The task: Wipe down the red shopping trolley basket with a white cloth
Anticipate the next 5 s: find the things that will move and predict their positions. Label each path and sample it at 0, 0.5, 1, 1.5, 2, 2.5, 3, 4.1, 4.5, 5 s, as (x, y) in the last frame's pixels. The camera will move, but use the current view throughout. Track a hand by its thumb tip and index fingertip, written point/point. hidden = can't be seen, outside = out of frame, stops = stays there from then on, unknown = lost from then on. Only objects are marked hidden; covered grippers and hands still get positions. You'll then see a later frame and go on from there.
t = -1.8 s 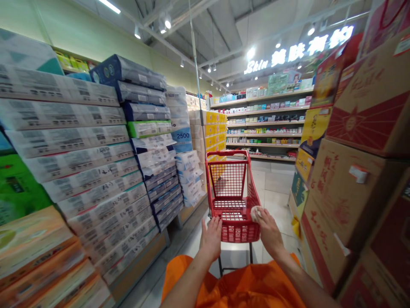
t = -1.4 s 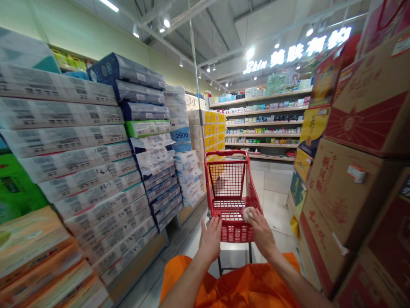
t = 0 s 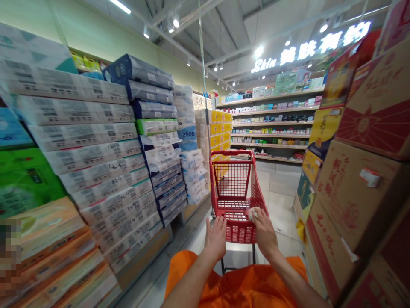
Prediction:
red shopping trolley: (237, 196) (238, 196) (238, 196) (238, 196) (237, 199) (238, 200) (237, 199) (232, 206) stops
white cloth: (254, 214) (244, 217) (234, 218) (239, 218) (255, 218) (269, 215) (266, 221) (241, 204) (226, 199) (196, 190)
left hand: (224, 242)/(226, 220) (225, 243)/(227, 221) (224, 240)/(226, 220) (225, 240)/(226, 219) (224, 238)/(225, 218) (243, 250)/(240, 227) (233, 223)/(236, 207) (212, 217)/(212, 198) (207, 216)/(208, 197) (187, 207)/(191, 192)
right hand: (255, 224)/(247, 212) (251, 226)/(241, 214) (244, 227)/(234, 216) (247, 228)/(236, 218) (257, 230)/(248, 216) (274, 222)/(265, 212) (273, 234)/(263, 218) (252, 219)/(242, 203) (235, 214)/(226, 198) (201, 201)/(195, 189)

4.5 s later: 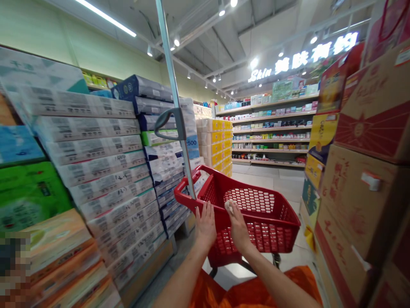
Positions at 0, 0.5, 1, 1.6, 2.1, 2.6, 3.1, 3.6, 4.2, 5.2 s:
red shopping trolley: (238, 215) (239, 214) (241, 215) (243, 214) (243, 214) (245, 213) stops
white cloth: (230, 206) (201, 198) (204, 199) (248, 208) (245, 208) (273, 212) (275, 211) (266, 209) (248, 207) (198, 157)
left hand: (212, 225)/(212, 205) (192, 216)/(195, 200) (192, 214)/(192, 196) (209, 216)/(212, 201) (217, 219)/(220, 204) (226, 224)/(228, 205) (226, 224)/(227, 206) (222, 225)/(225, 205) (216, 221)/(218, 203) (192, 213)/(192, 194)
right hand: (240, 222)/(230, 205) (206, 209)/(199, 197) (210, 210)/(202, 198) (251, 221)/(241, 204) (256, 224)/(245, 206) (286, 228)/(272, 209) (287, 229)/(274, 209) (272, 225)/(261, 206) (256, 221)/(246, 205) (204, 174)/(195, 165)

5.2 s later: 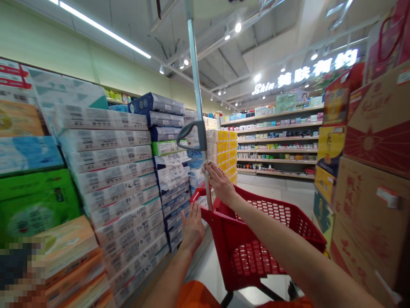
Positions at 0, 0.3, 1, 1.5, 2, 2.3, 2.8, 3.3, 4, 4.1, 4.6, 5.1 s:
white cloth: (207, 168) (207, 188) (222, 227) (250, 245) (275, 258) (285, 243) (319, 260) (323, 266) (286, 243) (282, 256) (261, 247) (237, 229)
left hand: (199, 225)/(200, 205) (198, 228)/(200, 207) (206, 255)/(211, 232) (230, 261)/(239, 239) (257, 263)/(263, 243) (271, 266)/(276, 245) (282, 273)/(286, 250) (273, 267)/(278, 243) (258, 262)/(260, 238) (254, 261)/(258, 239) (238, 256)/(242, 235) (221, 257)/(225, 235)
right hand: (213, 185)/(204, 176) (214, 202)/(206, 193) (228, 245)/(218, 234) (257, 257)/(245, 244) (284, 268)/(269, 251) (297, 263)/(281, 243) (332, 278)/(314, 252) (335, 281)/(318, 252) (299, 263)/(283, 242) (294, 268)/(277, 247) (270, 260)/(256, 244) (250, 249)/(236, 234)

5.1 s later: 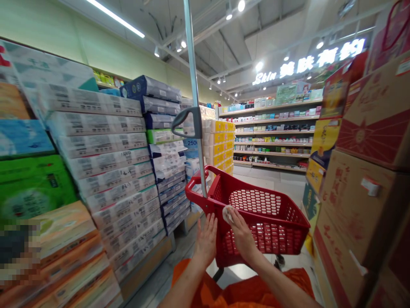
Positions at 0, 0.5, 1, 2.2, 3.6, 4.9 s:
white cloth: (229, 214) (208, 210) (208, 223) (266, 234) (308, 231) (196, 154)
left hand: (212, 238)/(217, 219) (196, 238)/(200, 217) (196, 236)/(198, 216) (255, 243)/(256, 223) (269, 244)/(273, 225) (192, 208)/(195, 192)
right hand: (239, 231)/(227, 218) (215, 226)/(203, 216) (215, 228)/(202, 220) (275, 243)/(263, 228) (319, 253)/(305, 231) (200, 173)/(191, 164)

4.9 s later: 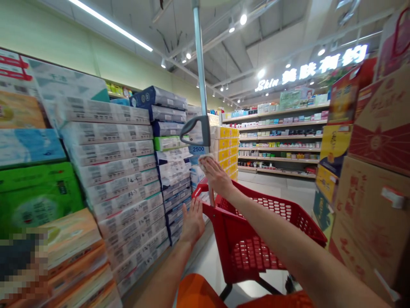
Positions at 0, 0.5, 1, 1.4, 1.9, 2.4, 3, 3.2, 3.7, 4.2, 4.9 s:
red shopping trolley: (258, 222) (256, 226) (257, 226) (256, 225) (255, 224) (256, 223) (256, 221) (257, 220) (260, 220) (253, 219) (234, 216)
white cloth: (204, 163) (219, 202) (225, 208) (237, 212) (264, 219) (317, 229) (280, 221) (256, 212) (237, 245) (241, 217) (245, 208)
left hand: (200, 218)/(202, 200) (200, 219)/(203, 202) (208, 222)/(211, 204) (223, 226)/(227, 209) (233, 231)/(236, 214) (240, 234)/(242, 216) (208, 214)/(209, 198) (214, 216)/(215, 200) (216, 210)/(217, 201) (221, 214)/(219, 205) (236, 222)/(232, 201)
right hand: (209, 182)/(199, 172) (226, 208)/(214, 198) (238, 222)/(227, 207) (250, 225)/(239, 210) (277, 234)/(262, 217) (319, 242)/(305, 222) (292, 237)/(278, 218) (263, 223)/(253, 208) (244, 251)/(232, 242) (248, 222)/(239, 209) (255, 213)/(241, 207)

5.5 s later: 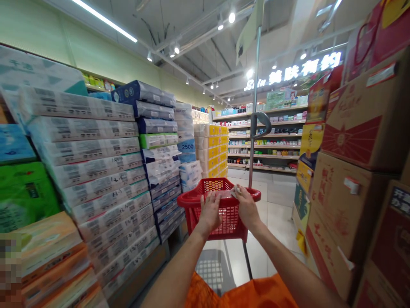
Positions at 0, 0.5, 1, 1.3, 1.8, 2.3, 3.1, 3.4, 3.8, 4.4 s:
white cloth: (236, 191) (225, 192) (199, 198) (186, 197) (194, 198) (226, 198) (229, 197) (207, 195) (190, 197) (210, 196)
left hand: (220, 215)/(220, 194) (226, 194)/(227, 187) (198, 201)/(201, 193) (187, 201)/(191, 194) (193, 202)/(198, 194) (220, 203)/(226, 196) (226, 204)/(231, 197) (209, 201)/(213, 193) (194, 203)/(197, 194) (206, 205)/(211, 198)
right hand: (241, 199)/(232, 189) (229, 193)/(230, 178) (235, 202)/(230, 194) (238, 202)/(233, 195) (237, 203)/(232, 195) (236, 204)/(235, 190) (238, 205)/(241, 189) (237, 205)/(239, 189) (237, 205)/(239, 191) (237, 206)/(237, 193)

